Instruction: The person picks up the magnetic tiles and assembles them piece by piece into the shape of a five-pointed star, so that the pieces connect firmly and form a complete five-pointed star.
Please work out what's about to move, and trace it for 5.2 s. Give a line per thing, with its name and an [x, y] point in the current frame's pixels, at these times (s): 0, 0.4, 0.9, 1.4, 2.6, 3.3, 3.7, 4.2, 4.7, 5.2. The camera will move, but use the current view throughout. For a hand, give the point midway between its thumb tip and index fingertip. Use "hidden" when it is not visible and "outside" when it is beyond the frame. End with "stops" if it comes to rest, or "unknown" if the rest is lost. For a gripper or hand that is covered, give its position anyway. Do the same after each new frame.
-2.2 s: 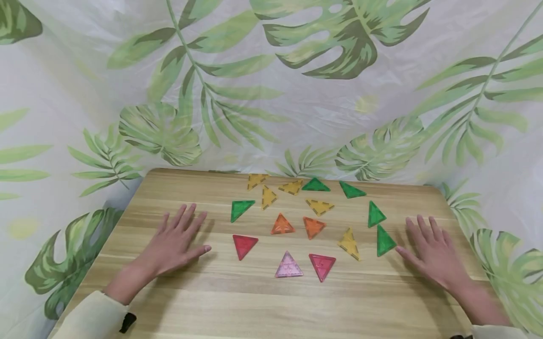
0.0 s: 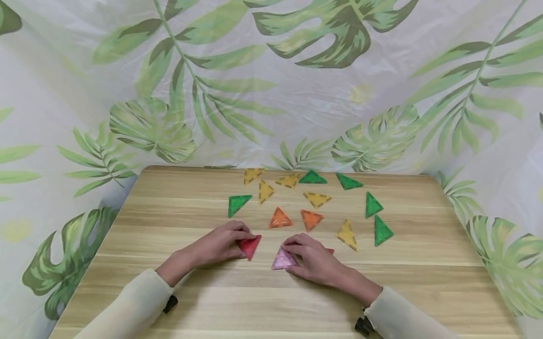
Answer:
red triangular magnetic tile: [250, 246] [256, 248] [258, 250] [258, 251] [266, 250] [262, 252] [260, 251] [262, 251] stops
pink triangular magnetic tile: [283, 260] [276, 256] [273, 253] [273, 254] stops
red triangular magnetic tile: [327, 252] [327, 252] [323, 254] [318, 255] [294, 249] [293, 247] stops
orange triangular magnetic tile: [311, 219] [311, 219] [311, 219] [311, 219] [311, 219] [311, 218] [310, 219] [309, 238] [311, 252] [314, 253]
left hand: [241, 246] [246, 248] [252, 251] [258, 253] [262, 251] stops
right hand: [273, 257] [266, 253] [277, 249] [308, 257] [284, 251] [300, 221] [299, 221] [300, 240] [304, 254] [307, 255]

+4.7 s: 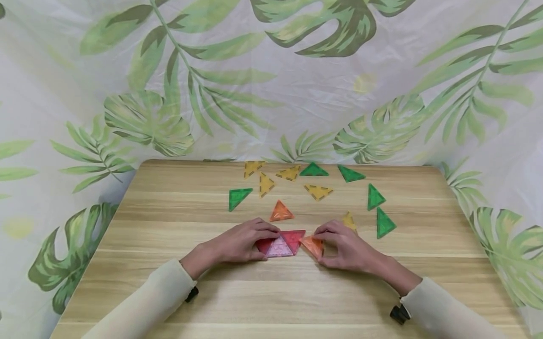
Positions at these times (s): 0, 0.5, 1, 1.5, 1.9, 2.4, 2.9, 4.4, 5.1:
red triangular magnetic tile: [264, 245] [265, 244] [272, 240] [278, 236] [280, 235] [283, 235] [284, 235] stops
pink triangular magnetic tile: [279, 248] [279, 248] [278, 254] [279, 254] [280, 253] [282, 252] [283, 252] [282, 260] [276, 261]
red triangular magnetic tile: [293, 239] [294, 243] [295, 257] [296, 260] [296, 260] [297, 260] [298, 260] [286, 275] [281, 276]
orange triangular magnetic tile: [313, 247] [316, 248] [321, 246] [318, 247] [314, 248] [313, 251] [311, 253] [304, 275] [298, 277]
left hand: [264, 246] [263, 245] [266, 246] [268, 248] [274, 252] [275, 252] [275, 254] [276, 262] [269, 264]
right hand: [305, 249] [309, 250] [313, 248] [310, 250] [306, 251] [305, 254] [303, 258] [290, 221] [271, 211]

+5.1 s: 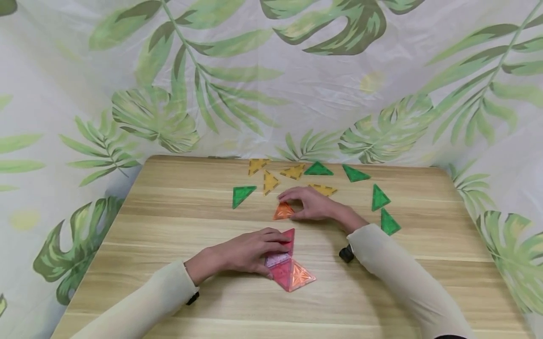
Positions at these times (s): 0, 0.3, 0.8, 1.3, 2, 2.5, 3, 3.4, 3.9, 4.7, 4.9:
red triangular magnetic tile: [288, 238] [285, 238] [283, 235] [279, 235] [286, 231] [287, 231] [288, 231] [292, 231] [290, 235] [243, 235] [229, 233]
pink triangular magnetic tile: [278, 259] [274, 258] [272, 256] [271, 252] [274, 244] [274, 243] [275, 240] [279, 234] [278, 235] [232, 229] [217, 228]
red triangular magnetic tile: [283, 274] [280, 274] [278, 271] [276, 267] [276, 261] [277, 259] [274, 256] [273, 251] [268, 250] [217, 237] [203, 235]
orange triangular magnetic tile: [300, 276] [297, 275] [295, 274] [293, 269] [292, 266] [292, 265] [289, 264] [283, 265] [275, 267] [215, 255] [200, 253]
orange triangular magnetic tile: [283, 211] [285, 209] [298, 210] [305, 224] [304, 236] [301, 236] [300, 237] [303, 245] [299, 253] [244, 255] [228, 253]
left hand: [272, 262] [268, 262] [267, 258] [265, 256] [265, 245] [265, 245] [264, 242] [266, 241] [264, 247] [210, 238] [196, 235]
right hand: [274, 209] [276, 208] [288, 209] [296, 223] [294, 234] [291, 234] [290, 232] [294, 238] [290, 245] [239, 246] [225, 244]

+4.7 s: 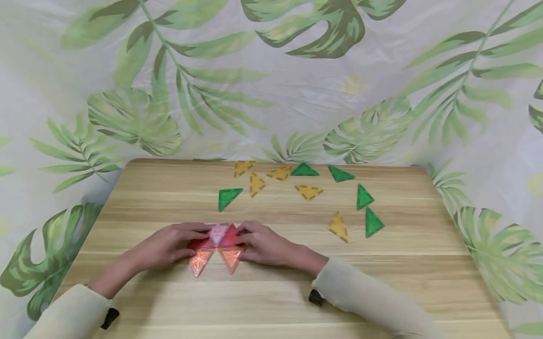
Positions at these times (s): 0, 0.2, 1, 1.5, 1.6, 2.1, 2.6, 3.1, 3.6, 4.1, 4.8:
red triangular magnetic tile: [230, 238] [215, 237] [198, 235] stops
pink triangular magnetic tile: [218, 233] [203, 232] [182, 226] stops
red triangular magnetic tile: [202, 242] [188, 240] [168, 237] stops
orange triangular magnetic tile: [199, 261] [185, 259] [162, 253] stops
orange triangular magnetic tile: [231, 258] [215, 257] [194, 253] stops
green triangular magnetic tile: [227, 197] [227, 197] [227, 197] [227, 197] [227, 197] [227, 198] [228, 198] [229, 199] [232, 205] [246, 223] [254, 230]
yellow triangular magnetic tile: [256, 185] [256, 185] [256, 185] [256, 185] [256, 185] [256, 185] [257, 185] [257, 189] [261, 197] [273, 222] [273, 231]
left hand: [196, 243] [181, 240] [175, 227] [209, 207] [213, 205] [215, 203] [217, 202] [220, 203] [222, 210] [238, 228] [245, 236]
right hand: [226, 249] [211, 248] [201, 232] [246, 189] [247, 187] [245, 187] [246, 188] [247, 192] [252, 201] [265, 226] [264, 236]

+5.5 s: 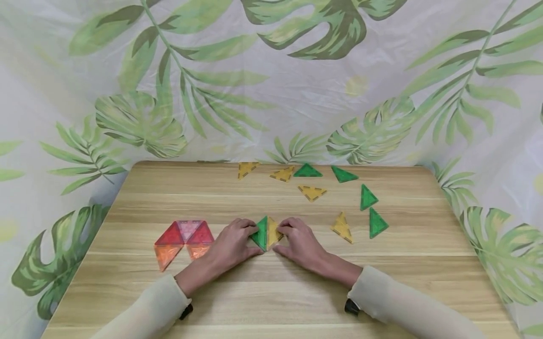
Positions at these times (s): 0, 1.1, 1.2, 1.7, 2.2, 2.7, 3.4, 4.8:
green triangular magnetic tile: [260, 234] [250, 224] stops
yellow triangular magnetic tile: [273, 234] [264, 225] [259, 221] stops
yellow triangular magnetic tile: [246, 169] [246, 169] [246, 169] [246, 169] [246, 169] [247, 169] [248, 173] [268, 194]
left hand: [251, 239] [239, 221] [237, 212] [226, 182] [231, 174] [235, 175] [240, 177] [261, 198]
right hand: [265, 237] [271, 227] [279, 225] [322, 219] [331, 228] [332, 228] [328, 229] [328, 237]

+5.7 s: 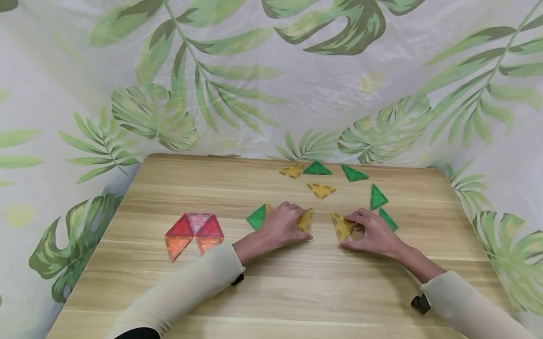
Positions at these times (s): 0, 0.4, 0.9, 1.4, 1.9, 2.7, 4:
yellow triangular magnetic tile: [305, 220] [307, 222] [308, 225] [310, 227] [310, 229] [311, 235] [308, 235]
yellow triangular magnetic tile: [342, 227] [336, 226] [328, 225] [323, 227] [322, 229] [323, 235] [323, 235]
left hand: [298, 224] [298, 229] [295, 227] [297, 228] [297, 229] [296, 233] [285, 173]
right hand: [331, 230] [325, 229] [317, 228] [311, 231] [310, 233] [310, 238] [315, 193]

